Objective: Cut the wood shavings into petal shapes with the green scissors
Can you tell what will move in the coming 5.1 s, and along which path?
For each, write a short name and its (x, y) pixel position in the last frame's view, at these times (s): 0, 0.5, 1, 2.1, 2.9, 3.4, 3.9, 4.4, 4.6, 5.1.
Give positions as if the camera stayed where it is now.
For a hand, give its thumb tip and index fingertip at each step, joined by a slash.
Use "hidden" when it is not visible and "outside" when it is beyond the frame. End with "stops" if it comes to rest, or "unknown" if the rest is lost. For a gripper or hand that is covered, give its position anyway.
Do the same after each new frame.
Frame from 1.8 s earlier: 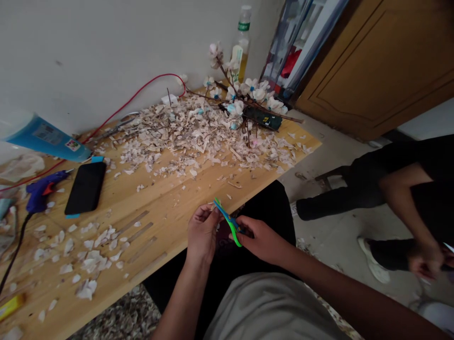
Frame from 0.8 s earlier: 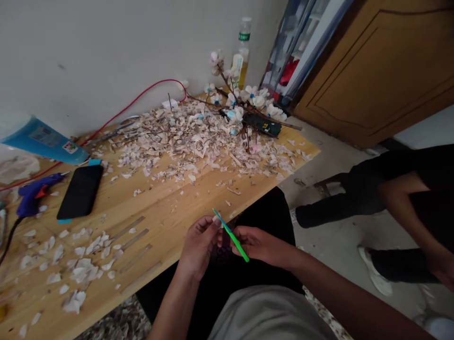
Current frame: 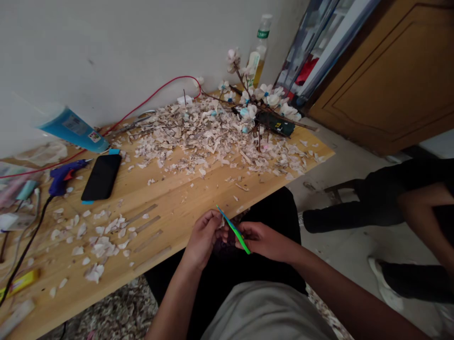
green and blue scissors: (233, 229) (241, 217) (234, 223) (223, 230) (225, 228) (227, 228) (226, 227) (228, 226) stops
small pale wood shaving: (221, 221) (217, 227) hidden (213, 210) (211, 215) (213, 212) (213, 214) (215, 215) stops
left hand: (224, 214)/(223, 224) (222, 221)/(222, 219) (202, 215)/(207, 217) (217, 214)/(212, 215) (219, 217)/(215, 216) (218, 215)/(218, 220) (218, 217)/(217, 219) (221, 217)/(220, 218) stops
right hand: (235, 246)/(235, 242) (243, 229)/(242, 229) (233, 238)/(230, 235) (220, 249)/(221, 238) (226, 244)/(225, 242) (226, 245)/(227, 239) (225, 243)/(226, 238) (231, 241)/(231, 236) (233, 239)/(233, 236) (236, 241)/(236, 237)

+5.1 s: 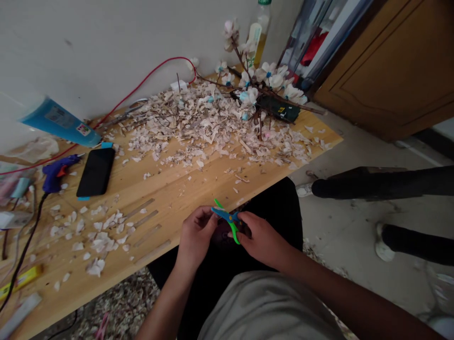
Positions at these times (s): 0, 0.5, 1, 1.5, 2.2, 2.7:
right hand: (235, 233)/(235, 229) (240, 234)/(236, 229) (242, 233)/(241, 232) (243, 237)/(243, 234) (242, 237)/(244, 236) (245, 234)/(243, 234)

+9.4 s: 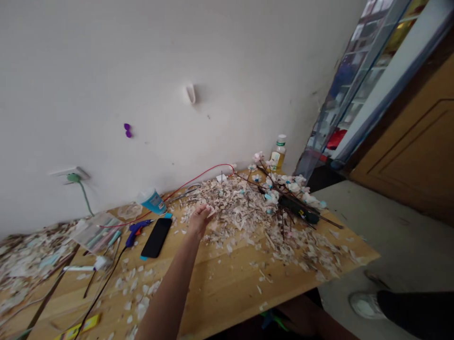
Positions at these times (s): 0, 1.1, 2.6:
green and blue scissors: (273, 318) (279, 302) (282, 314)
left hand: (209, 207)/(208, 204) (238, 220)/(242, 211) (212, 259)/(210, 255)
right hand: (283, 322)/(268, 306) (282, 303)/(274, 291) (294, 326)/(285, 313)

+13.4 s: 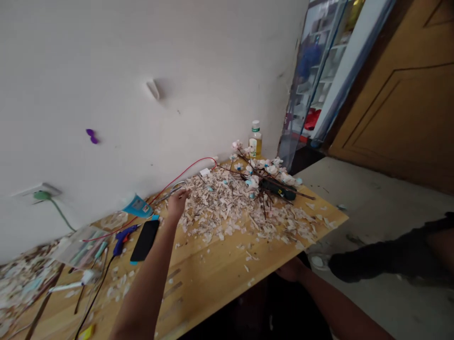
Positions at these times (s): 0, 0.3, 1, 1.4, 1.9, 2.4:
long pale wood shaving: hidden hidden (184, 267) (173, 303) (187, 295) (185, 297)
left hand: (190, 192)/(190, 192) (186, 203)/(186, 207) (183, 269)/(190, 268) (169, 313)/(181, 297) (184, 300)/(193, 288) (184, 301)/(192, 291)

